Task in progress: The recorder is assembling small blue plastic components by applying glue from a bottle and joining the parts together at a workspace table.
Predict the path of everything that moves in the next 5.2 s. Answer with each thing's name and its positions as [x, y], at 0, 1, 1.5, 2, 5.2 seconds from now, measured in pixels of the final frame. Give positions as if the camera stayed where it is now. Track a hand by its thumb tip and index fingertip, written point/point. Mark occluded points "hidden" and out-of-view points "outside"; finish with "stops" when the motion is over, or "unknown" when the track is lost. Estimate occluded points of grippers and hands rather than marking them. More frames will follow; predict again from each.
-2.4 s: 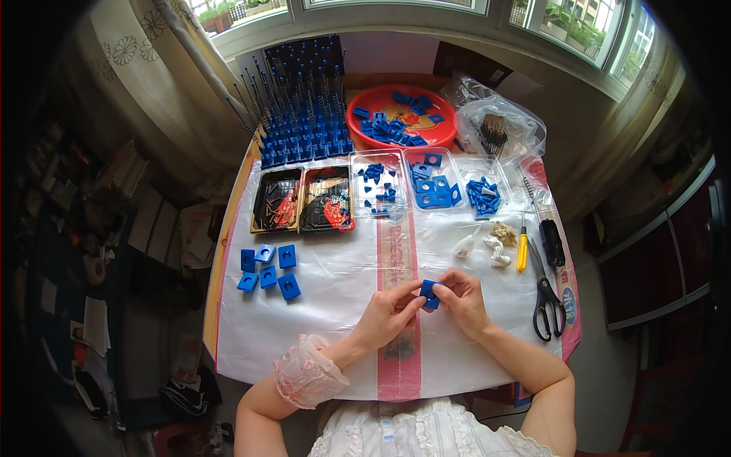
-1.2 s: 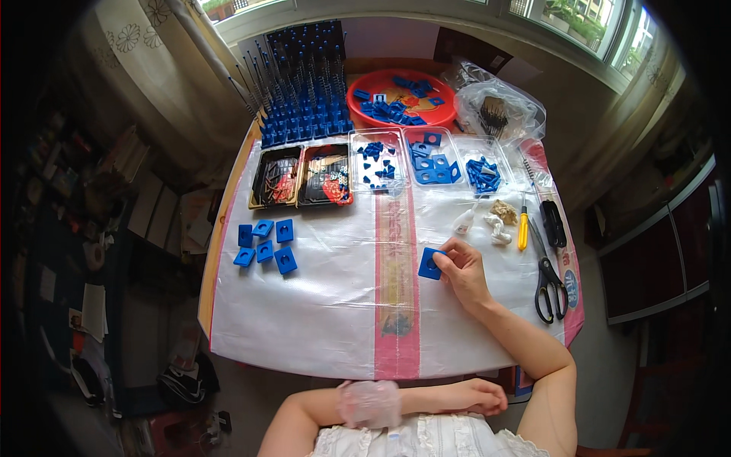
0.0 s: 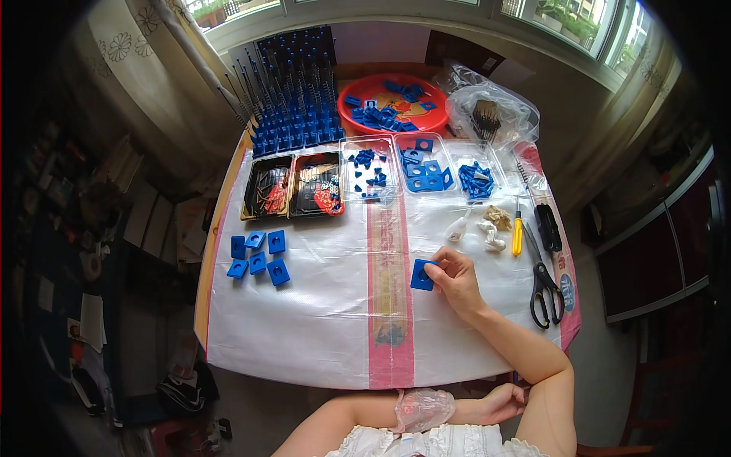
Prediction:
left hand: [523, 402]/[531, 399] [515, 402]/[535, 395] [513, 406]/[533, 393] [497, 410]/[509, 402] unknown

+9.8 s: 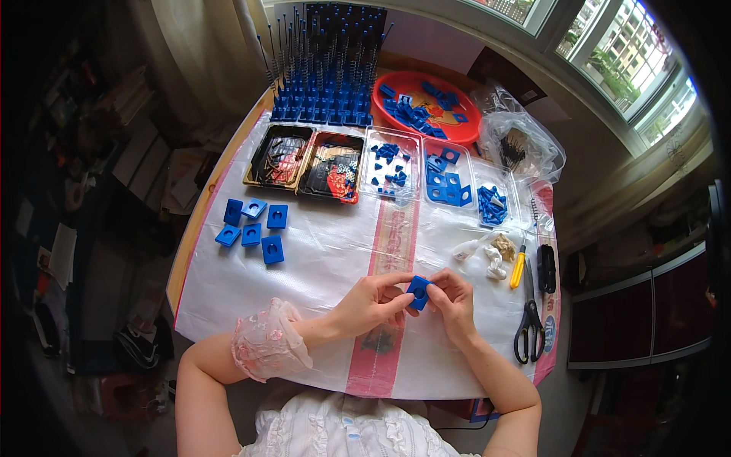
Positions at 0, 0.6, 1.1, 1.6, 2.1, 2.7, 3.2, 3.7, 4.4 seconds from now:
right hand: [429, 286]/[426, 286] [422, 289]/[423, 291] [419, 292]/[424, 297] [424, 291]/[422, 286] [418, 296]/[417, 284] [420, 297]/[418, 296] stops

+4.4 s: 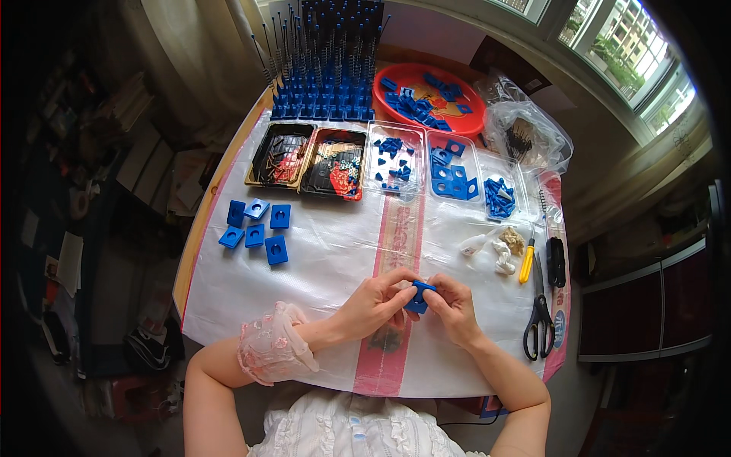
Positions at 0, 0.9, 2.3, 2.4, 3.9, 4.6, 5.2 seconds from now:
left hand: [415, 291]/[422, 287] [414, 293]/[423, 278] [413, 293]/[420, 278] [414, 295]/[421, 278] [413, 313]/[424, 288] [414, 305]/[424, 285] [412, 287]/[415, 287]

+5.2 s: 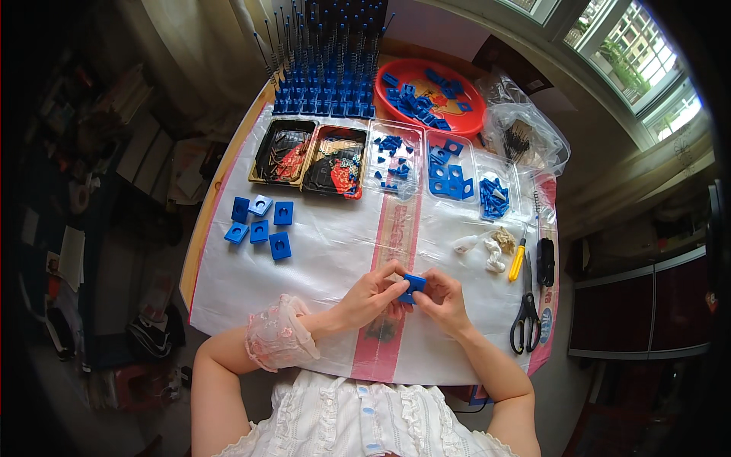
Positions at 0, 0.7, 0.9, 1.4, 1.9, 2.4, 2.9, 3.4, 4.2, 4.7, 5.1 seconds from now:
left hand: [407, 283]/[410, 283] [406, 281]/[409, 284] [406, 283]/[410, 285] [408, 289]/[415, 281] [408, 296]/[416, 281] [408, 303]/[418, 289] [408, 302]/[418, 288] [408, 298]/[416, 282] [410, 303]/[413, 284] stops

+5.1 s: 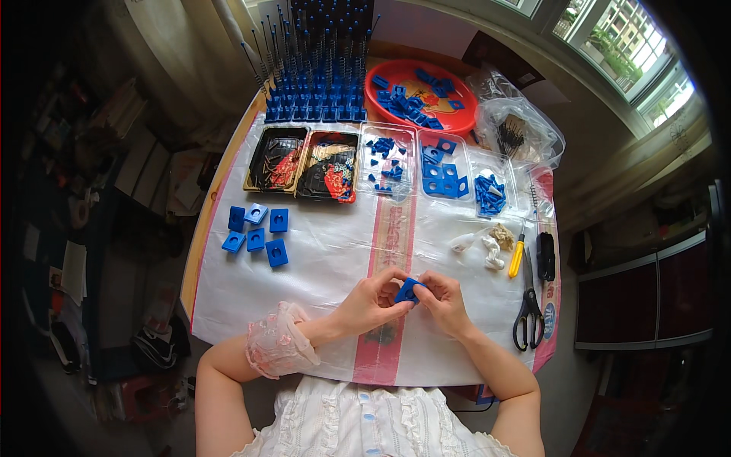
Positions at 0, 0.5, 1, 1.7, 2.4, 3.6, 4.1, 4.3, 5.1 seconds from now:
small translucent glue bottle: [461, 243] [461, 243] [461, 243] [461, 243] [461, 243] [498, 158] stops
left hand: [408, 306]/[410, 285] [407, 306]/[410, 285] [407, 304]/[412, 282] [407, 295]/[408, 276] [407, 295]/[408, 275] [408, 296]/[409, 277] [407, 295]/[408, 276] [407, 296]/[410, 274] [405, 290]/[406, 270]
right hand: [415, 288]/[414, 293] [415, 289]/[413, 294] [418, 288]/[415, 291] [476, 268]/[473, 283] [460, 252]/[469, 233] [480, 156]/[489, 156] [473, 160]/[485, 158] [474, 161]/[487, 156] [467, 214]/[468, 210]

